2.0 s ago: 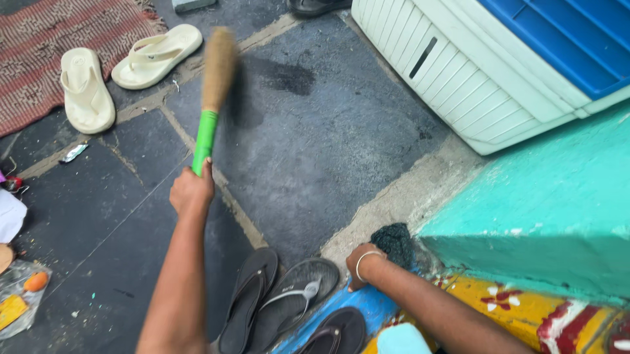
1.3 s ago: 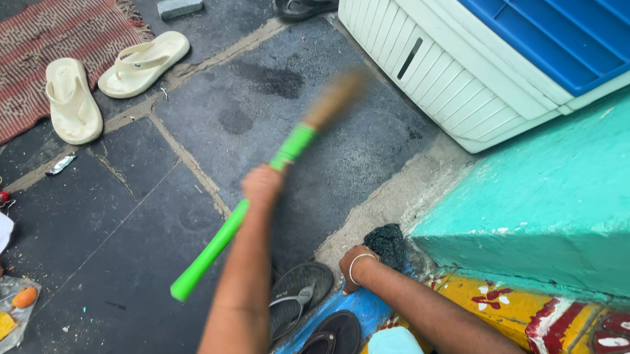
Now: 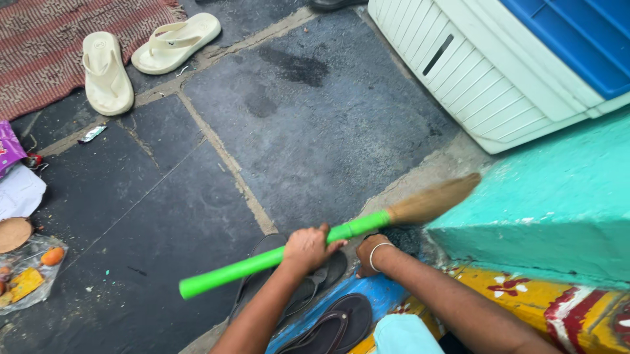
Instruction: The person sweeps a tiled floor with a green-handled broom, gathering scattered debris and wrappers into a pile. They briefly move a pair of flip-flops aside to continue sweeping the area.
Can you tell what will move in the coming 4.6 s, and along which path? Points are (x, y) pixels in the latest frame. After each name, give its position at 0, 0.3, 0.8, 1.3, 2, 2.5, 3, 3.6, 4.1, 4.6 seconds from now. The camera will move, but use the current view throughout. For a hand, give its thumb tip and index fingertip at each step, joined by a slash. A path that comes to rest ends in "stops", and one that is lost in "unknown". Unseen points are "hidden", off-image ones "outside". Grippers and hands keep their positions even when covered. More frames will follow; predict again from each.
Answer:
green-handled broom: (340, 233) (247, 189) (353, 199) (206, 169) (158, 308) (160, 299) (161, 301) (160, 302) (162, 303) (243, 325)
dark flip-flop: (255, 277) (255, 277) (255, 277) (255, 277) (255, 277) (306, 209) (411, 135) stops
dark flip-flop with grey strap: (309, 288) (309, 288) (309, 288) (309, 288) (309, 288) (330, 226) (418, 165) stops
dark flip-flop: (330, 330) (330, 330) (330, 330) (330, 330) (330, 330) (330, 330) (330, 330) (353, 185) (413, 123) (413, 123)
dark green rag: (404, 240) (404, 240) (404, 240) (404, 240) (404, 240) (404, 240) (404, 240) (404, 240) (387, 233) (482, 163)
left hand: (339, 241)/(318, 230) (257, 188)/(237, 203) (365, 209)/(345, 195) (213, 171)/(200, 186) (168, 324)/(147, 335) (170, 319)/(150, 330) (172, 317)/(151, 329) (172, 323)/(148, 329) (171, 337)/(146, 328) (250, 344)/(228, 326)
right hand: (359, 277)/(368, 258) (360, 278)/(368, 259) (356, 276)/(364, 256) (357, 272)/(365, 253) (316, 286)/(280, 277) (326, 209)/(325, 206) (326, 278)/(323, 264) (367, 206)/(365, 201) (403, 246)/(402, 243) (430, 179)/(432, 174)

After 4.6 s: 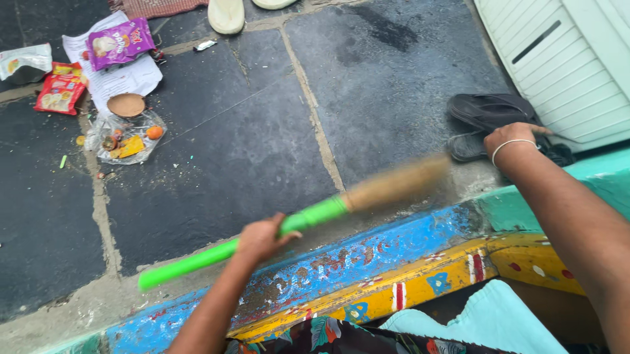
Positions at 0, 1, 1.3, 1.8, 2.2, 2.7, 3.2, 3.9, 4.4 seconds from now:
green-handled broom: (295, 223) (335, 179) (220, 166) (296, 187) (172, 176) (189, 222) (85, 205) (88, 175) (108, 129)
dark green rag: (553, 154) (525, 160) stops
left hand: (299, 238)/(281, 221) (344, 184)/(324, 180) (228, 165)/(212, 184) (306, 185)/(284, 184) (190, 172)/(169, 191) (204, 233)/(177, 223) (105, 211)/(74, 211) (104, 174)/(78, 181) (104, 127)/(131, 136)
right hand: (500, 148)/(503, 146) (453, 163)/(452, 162) (452, 160)/(450, 160) (434, 153)/(431, 152) (457, 174)/(456, 171) (382, 174)/(384, 165) (407, 198)/(409, 187) (325, 212)/(328, 190) (174, 193)/(190, 158)

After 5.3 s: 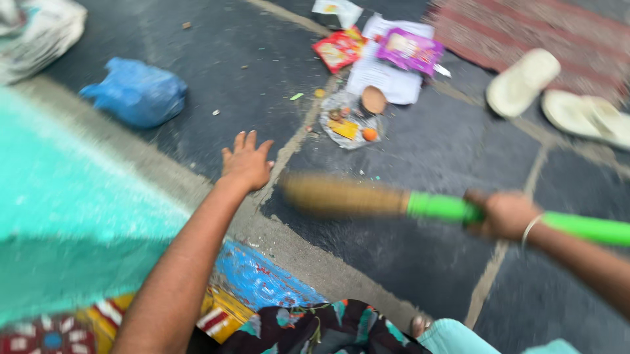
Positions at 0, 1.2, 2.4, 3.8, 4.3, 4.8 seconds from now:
green-handled broom: (472, 211) (325, 180) (252, 177) (302, 191) (315, 179) (316, 168)
left hand: (272, 164)/(270, 140) (273, 282)/(247, 233) (272, 280)/(247, 231) (269, 279)/(242, 232) stops
right hand: (470, 232)/(469, 204) (316, 192)/(335, 180) (238, 175)/(254, 177) (285, 206)/(293, 188) (298, 186)/(312, 170) (306, 176)/(324, 163)

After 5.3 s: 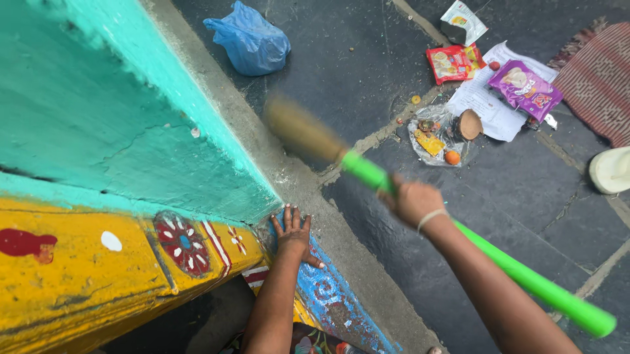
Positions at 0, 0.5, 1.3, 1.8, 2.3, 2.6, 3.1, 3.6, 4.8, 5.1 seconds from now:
green-handled broom: (392, 185) (393, 217) (383, 163) (370, 168) (395, 214) (439, 191) (395, 200) (469, 227) (502, 290) (542, 246)
right hand: (381, 196)/(396, 186) (383, 220)/(395, 208) (373, 157)/(379, 166) (364, 166)/(371, 169) (383, 216)/(393, 209) (425, 196)/(440, 185) (378, 207)/(389, 191) (460, 235)/(468, 217) (490, 295)/(495, 278) (524, 253)/(536, 238)

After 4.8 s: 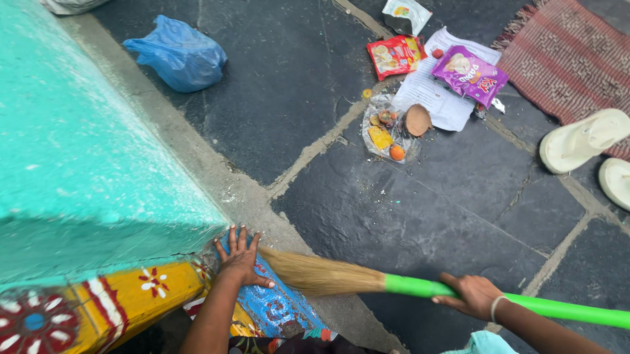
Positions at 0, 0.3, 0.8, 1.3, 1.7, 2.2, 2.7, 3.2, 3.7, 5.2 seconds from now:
green-handled broom: (448, 292) (485, 240) (482, 179) (424, 193) (454, 176) (404, 183) (353, 193) (308, 210) (290, 211) (382, 139)
red snack packet: (392, 57) (392, 57) (392, 57) (389, 13) (391, 42) (413, 36) stops
coconut shell: (417, 120) (417, 120) (418, 116) (456, 77) stops
clear plastic with food scraps: (388, 131) (388, 131) (386, 100) (438, 59) stops
small red and yellow sachet: (414, 48) (414, 48) (414, 48) (466, 106) (464, 117) stops
left hand: (271, 291)/(255, 231) (273, 290)/(257, 233) (274, 289)/(258, 233) (276, 288)/(259, 232) (273, 291)/(256, 234) (275, 298)/(258, 240) (274, 300)/(258, 241) (274, 301)/(256, 243) (273, 302)/(255, 244) (270, 307)/(253, 248)
right hand: (436, 300)/(442, 279) (468, 250)/(481, 231) (467, 181)/(493, 182) (415, 203)/(434, 206) (436, 180)/(457, 185) (390, 193)/(412, 187) (341, 203)/(364, 191) (299, 222)/(316, 203) (283, 218)/(300, 199) (379, 159)/(402, 144)

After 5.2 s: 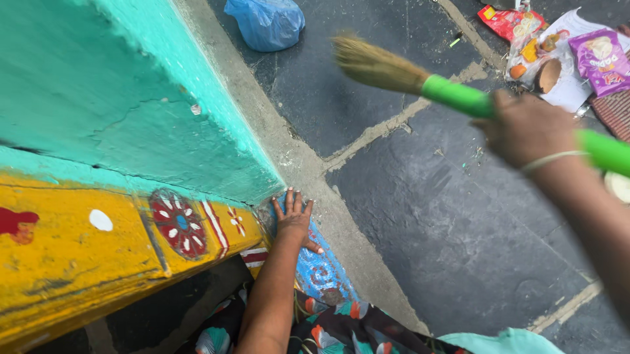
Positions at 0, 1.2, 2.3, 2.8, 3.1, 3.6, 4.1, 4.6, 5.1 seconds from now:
green-handled broom: (487, 106) (359, 73) (406, 108) (374, 159) (339, 158) (337, 167) (351, 181) (404, 168) (442, 182)
right hand: (480, 127)/(506, 115) (364, 75)/(368, 67) (381, 125)/(409, 115) (353, 167)/(371, 157) (329, 160)/(346, 152) (328, 160)/(344, 156) (341, 183)/(352, 174) (386, 172)/(400, 166) (428, 182)/(446, 178)

